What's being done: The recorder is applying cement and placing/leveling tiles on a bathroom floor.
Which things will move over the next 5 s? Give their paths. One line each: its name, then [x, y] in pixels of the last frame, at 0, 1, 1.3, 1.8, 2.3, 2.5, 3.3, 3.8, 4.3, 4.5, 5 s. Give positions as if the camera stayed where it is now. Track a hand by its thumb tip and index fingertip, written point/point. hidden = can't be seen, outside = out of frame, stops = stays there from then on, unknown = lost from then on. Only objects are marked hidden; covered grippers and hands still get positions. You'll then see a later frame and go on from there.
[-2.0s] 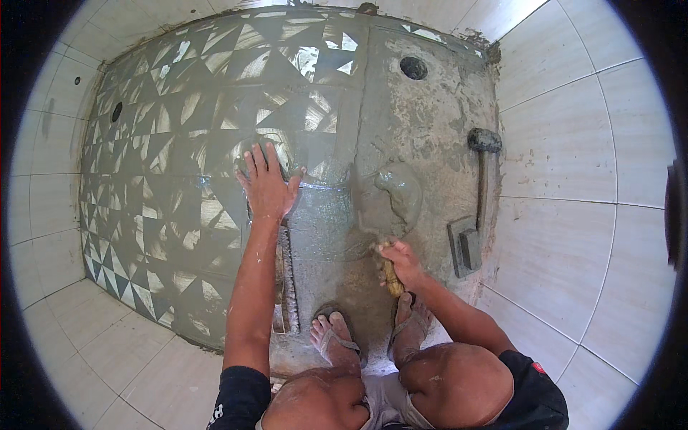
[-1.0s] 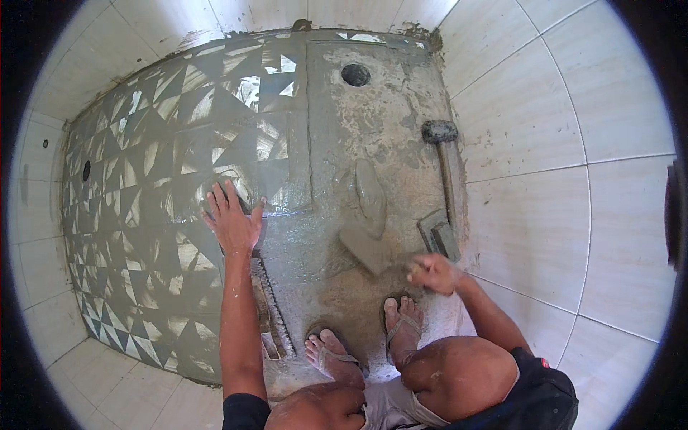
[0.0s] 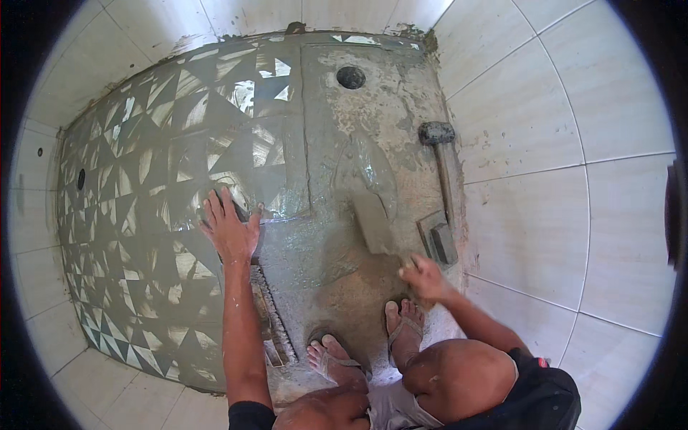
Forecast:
wooden-handled cement trowel: [383, 241] [386, 194] [398, 216] [365, 223] [380, 228] [363, 238] [361, 271] [360, 288] stops
black rubber mallet: [441, 158] [441, 158] [441, 158] [441, 158] [441, 158] [441, 158] [441, 158] [441, 158] [446, 164] [450, 252] [446, 323]
right hand: [402, 267]/[403, 263] [399, 218]/[408, 210] [415, 254]/[418, 246] [381, 242]/[369, 250] [393, 238]/[384, 240] [393, 246]/[382, 252] [382, 285]/[386, 275] [431, 195]/[441, 181] [447, 198]/[452, 187] [450, 278]/[457, 273] [455, 322]/[461, 325]

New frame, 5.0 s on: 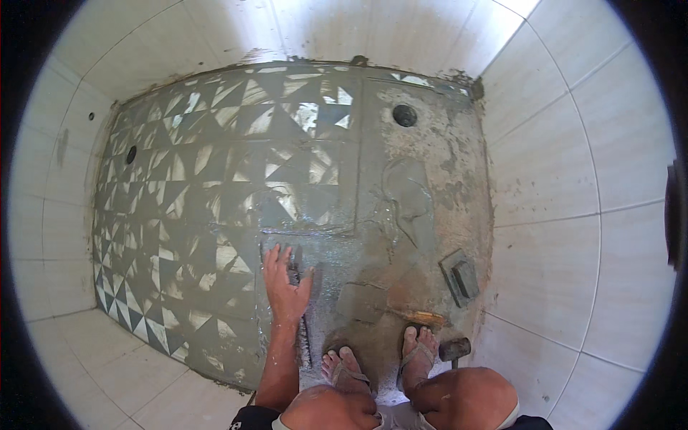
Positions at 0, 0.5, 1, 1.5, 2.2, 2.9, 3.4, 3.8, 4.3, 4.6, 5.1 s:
wooden-handled cement trowel: [384, 309] [384, 309] [379, 306] [379, 304] [396, 316] [389, 286] [421, 307] [440, 242] [462, 259] [458, 312] [443, 354]
left hand: [307, 274]/[285, 252] [308, 283]/[283, 265] [303, 298]/[277, 281] [310, 314]/[287, 297] [306, 296]/[287, 281] [284, 328]/[260, 304] [295, 420]/[264, 396] [315, 413]/[288, 393] [334, 427]/[302, 405] outside outside
right hand: [463, 357]/[469, 361] [436, 319]/[440, 313] [403, 317]/[409, 300] [400, 321]/[408, 303] [417, 323]/[416, 307] [413, 314]/[423, 304] [437, 356]/[450, 346] [423, 283]/[439, 273] [450, 301]/[462, 288] [462, 340]/[469, 337] [444, 385]/[456, 381]

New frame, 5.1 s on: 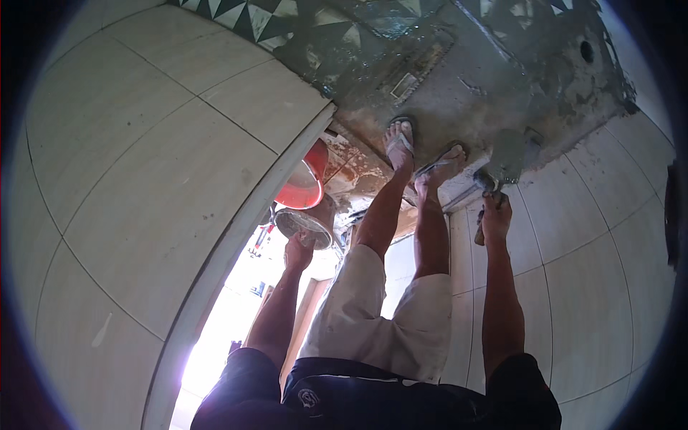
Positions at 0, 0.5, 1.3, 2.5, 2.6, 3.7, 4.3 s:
wooden-handled cement trowel: [501, 174] [506, 158] [520, 171] [449, 213] [446, 211] [494, 230] [510, 209]
bucket of cement: [306, 224] [306, 224] [306, 224] [297, 241] [294, 247] [453, 335] [551, 179]
left hand: [310, 242]/[300, 236] [337, 239]/[321, 232] [311, 246]/[309, 237] [309, 268]/[300, 273] [299, 268]/[290, 274] [335, 312]/[330, 311] [470, 153]/[469, 163]
right hand: [480, 193]/[483, 199] [488, 181]/[490, 184] [499, 191]/[501, 195] [428, 233]/[432, 237] [423, 234]/[428, 238] [464, 247]/[468, 247] [485, 238]/[495, 232]

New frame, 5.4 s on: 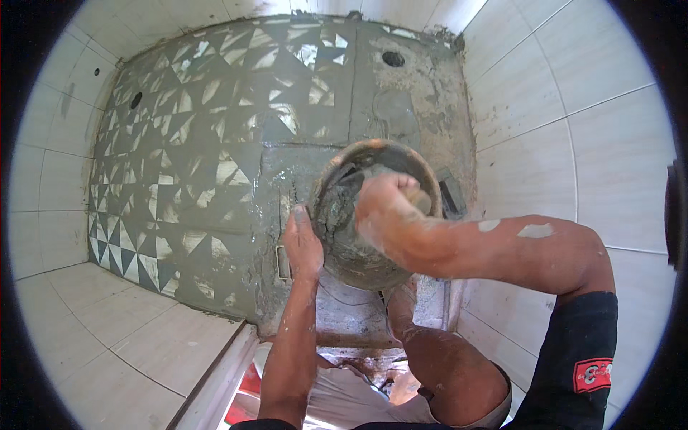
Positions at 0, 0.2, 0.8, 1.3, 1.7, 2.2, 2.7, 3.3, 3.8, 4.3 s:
wooden-handled cement trowel: [365, 184] [366, 202] [356, 197] [373, 200] [367, 214] [390, 190] [375, 225] [395, 243] [380, 209] [376, 236]
left hand: [298, 208]/[306, 210] [309, 203]/[316, 206] [315, 198]/[316, 199] [315, 202]/[315, 203] [316, 202]/[314, 205] [315, 202]/[316, 204] [313, 202]/[313, 206] [316, 200]/[317, 206] [317, 199]/[314, 204] [320, 200]/[320, 204]
right hand: [393, 221]/[391, 208] [405, 232]/[404, 220] [389, 220]/[389, 212] [424, 212]/[415, 206] [382, 248]/[380, 243] [435, 214]/[438, 207] [394, 263]/[391, 255] [453, 258]/[450, 242] [430, 216]/[419, 204] [399, 259]/[397, 247]

